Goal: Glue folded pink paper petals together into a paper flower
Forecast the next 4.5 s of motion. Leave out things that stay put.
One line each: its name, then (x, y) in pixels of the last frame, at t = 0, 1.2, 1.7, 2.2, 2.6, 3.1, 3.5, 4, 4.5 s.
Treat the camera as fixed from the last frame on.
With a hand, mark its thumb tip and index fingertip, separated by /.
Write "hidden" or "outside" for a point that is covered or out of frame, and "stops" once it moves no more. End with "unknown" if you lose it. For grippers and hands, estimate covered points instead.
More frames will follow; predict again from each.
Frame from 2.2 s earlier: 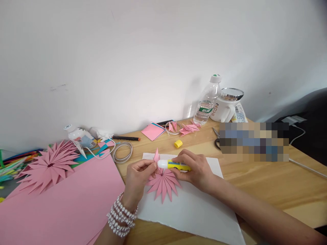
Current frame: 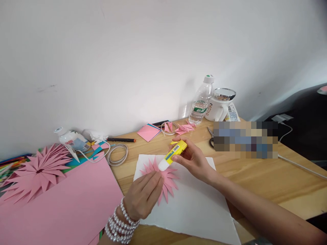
yellow glue stick: (173, 155) (176, 157) (188, 130) (186, 139) (188, 143) stops
folded pink paper petal: (160, 172) (161, 174) (154, 166) (151, 165) (156, 171) (164, 171) (173, 159) (171, 164) (169, 166)
left hand: (168, 187)/(176, 181) (168, 186)/(177, 179) (161, 172)/(167, 172) (162, 166)/(162, 165) (169, 168)/(166, 174) (175, 177)/(170, 183) (163, 166)/(156, 162) (163, 167)/(152, 155) (168, 173)/(159, 158)
right hand: (184, 156)/(185, 142) (188, 156)/(191, 146) (197, 138)/(206, 139) (198, 144)/(200, 145) (198, 146)/(202, 146) (178, 168)/(179, 171) (185, 148)/(187, 154) (183, 153)/(185, 155) (180, 156)/(183, 158)

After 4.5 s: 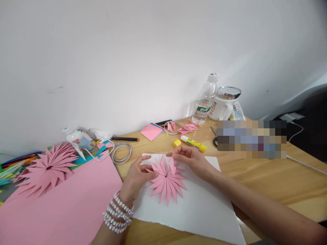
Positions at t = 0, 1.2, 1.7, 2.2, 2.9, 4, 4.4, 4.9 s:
partly assembled pink paper flower: (167, 179) (165, 173) (163, 171) (162, 172) (167, 179) (170, 184) stops
folded pink paper petal: (172, 164) (177, 156) (183, 173) (182, 178) (179, 158) (169, 167) stops
left hand: (171, 172)/(162, 157) (168, 165)/(162, 157) (165, 162)/(161, 158) (170, 165)/(167, 163) (176, 170)/(169, 173) (181, 174)/(172, 177) stops
right hand: (183, 155)/(186, 157) (190, 146)/(193, 149) (190, 161)/(191, 161) (188, 166)/(189, 165) (192, 146)/(188, 143) (182, 159)/(181, 158) (181, 168)/(179, 158) (181, 171)/(181, 158)

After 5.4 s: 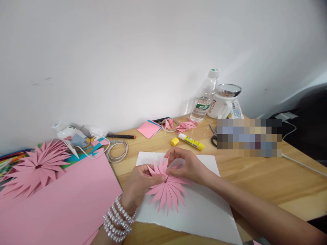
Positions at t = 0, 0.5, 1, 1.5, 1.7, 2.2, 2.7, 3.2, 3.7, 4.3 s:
partly assembled pink paper flower: (167, 184) (162, 180) (162, 180) (159, 179) (159, 180) (159, 183) stops
folded pink paper petal: hidden hidden hidden hidden hidden (182, 128) (174, 127) (164, 126) (153, 158) (161, 145)
folded pink paper petal: hidden hidden hidden hidden hidden (186, 126) (177, 126) (167, 126) (157, 157) (167, 145)
left hand: (179, 177)/(172, 175) (174, 171)/(166, 172) (173, 172)/(167, 172) (171, 172)/(164, 171) (173, 173)/(165, 171) (172, 171)/(162, 175) (165, 162)/(161, 171) (154, 157)/(154, 153) (163, 162)/(162, 158) (164, 160)/(163, 153)
right hand: (178, 172)/(177, 159) (180, 164)/(178, 158) (179, 166)/(178, 163) (196, 136)/(197, 134) (198, 134)/(196, 133) (199, 133)/(197, 133) (189, 127)/(187, 129) (178, 123)/(178, 125) (172, 152)/(175, 151) (181, 144)/(181, 141)

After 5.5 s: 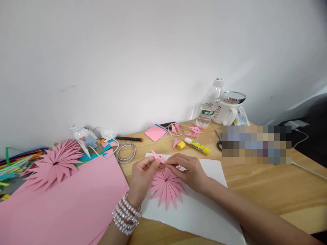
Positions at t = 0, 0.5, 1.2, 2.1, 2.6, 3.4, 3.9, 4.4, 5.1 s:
yellow glue stick: (197, 146) (194, 143) (172, 162) (173, 162) (177, 155) (182, 149) (181, 153) (185, 149) (183, 153)
folded pink paper petal: (158, 158) (152, 153) (154, 155) (156, 155) (156, 154) (162, 163) (164, 166) stops
left hand: (172, 160)/(174, 161) (165, 157)/(167, 159) (166, 158)/(167, 160) (168, 160)/(169, 164) (168, 159)/(168, 161) (170, 172)/(175, 168) (170, 174)/(176, 167) (170, 175)/(177, 168) (171, 178)/(178, 171)
right hand: (180, 164)/(178, 165) (207, 144)/(207, 141) (185, 164)/(178, 159) (188, 164)/(178, 161) (188, 158)/(182, 152) (193, 151)/(196, 143) (190, 157)/(196, 147) (193, 152)/(198, 144) (191, 149)/(195, 146)

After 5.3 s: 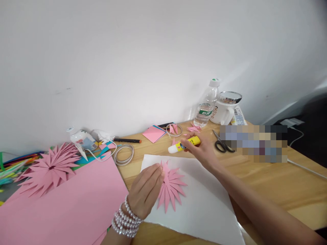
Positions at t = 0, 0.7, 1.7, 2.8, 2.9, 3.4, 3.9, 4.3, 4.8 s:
yellow glue stick: (184, 144) (192, 149) (192, 144) stops
partly assembled pink paper flower: (167, 184) (167, 184) (167, 184) (168, 186) (168, 185) (168, 184) (167, 184) (167, 178) (164, 174)
folded pink paper petal: (162, 167) (157, 161) (176, 162) (181, 162) (188, 168) (194, 221) (190, 220) (189, 211) (186, 206)
left hand: (169, 182)/(176, 175) (167, 164)/(166, 165) (169, 168)/(158, 155) (173, 172)/(163, 158) (172, 172)/(163, 158) (172, 174)/(164, 159) (175, 172)/(165, 159) (176, 169)/(171, 173) (175, 167)/(171, 169)
right hand: (191, 140)/(197, 141) (204, 151)/(207, 149) (183, 152)/(190, 160) (186, 155)/(191, 161) (191, 160)/(197, 166) (197, 202)/(197, 211) (193, 205)/(196, 213) (193, 200)/(194, 206) (191, 195)/(191, 200)

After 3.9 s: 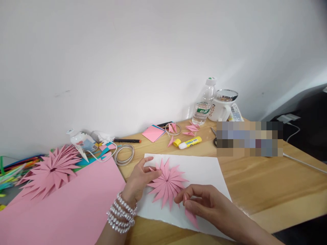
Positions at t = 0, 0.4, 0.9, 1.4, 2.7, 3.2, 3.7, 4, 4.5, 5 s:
partly assembled pink paper flower: (167, 182) (168, 176) (164, 171) (164, 174) (160, 170) stops
folded pink paper petal: (191, 215) (189, 207) (187, 202) (176, 153) (160, 158) stops
left hand: (175, 170)/(165, 158) (176, 167)/(171, 171) (174, 165)/(171, 167) (175, 167)/(171, 170) (170, 164)/(168, 163) (170, 163)/(168, 163) (170, 163)/(168, 164) (170, 163)/(168, 166) (170, 163)/(166, 168) (172, 165)/(169, 164)
right hand: (193, 200)/(197, 209) (194, 196)/(194, 202) (191, 191)/(191, 196) (186, 151)/(191, 158) (170, 151)/(171, 147) (171, 156)/(170, 153) (172, 158)/(171, 154) (174, 158)/(172, 156) (173, 160)/(170, 151) (172, 161)/(166, 148)

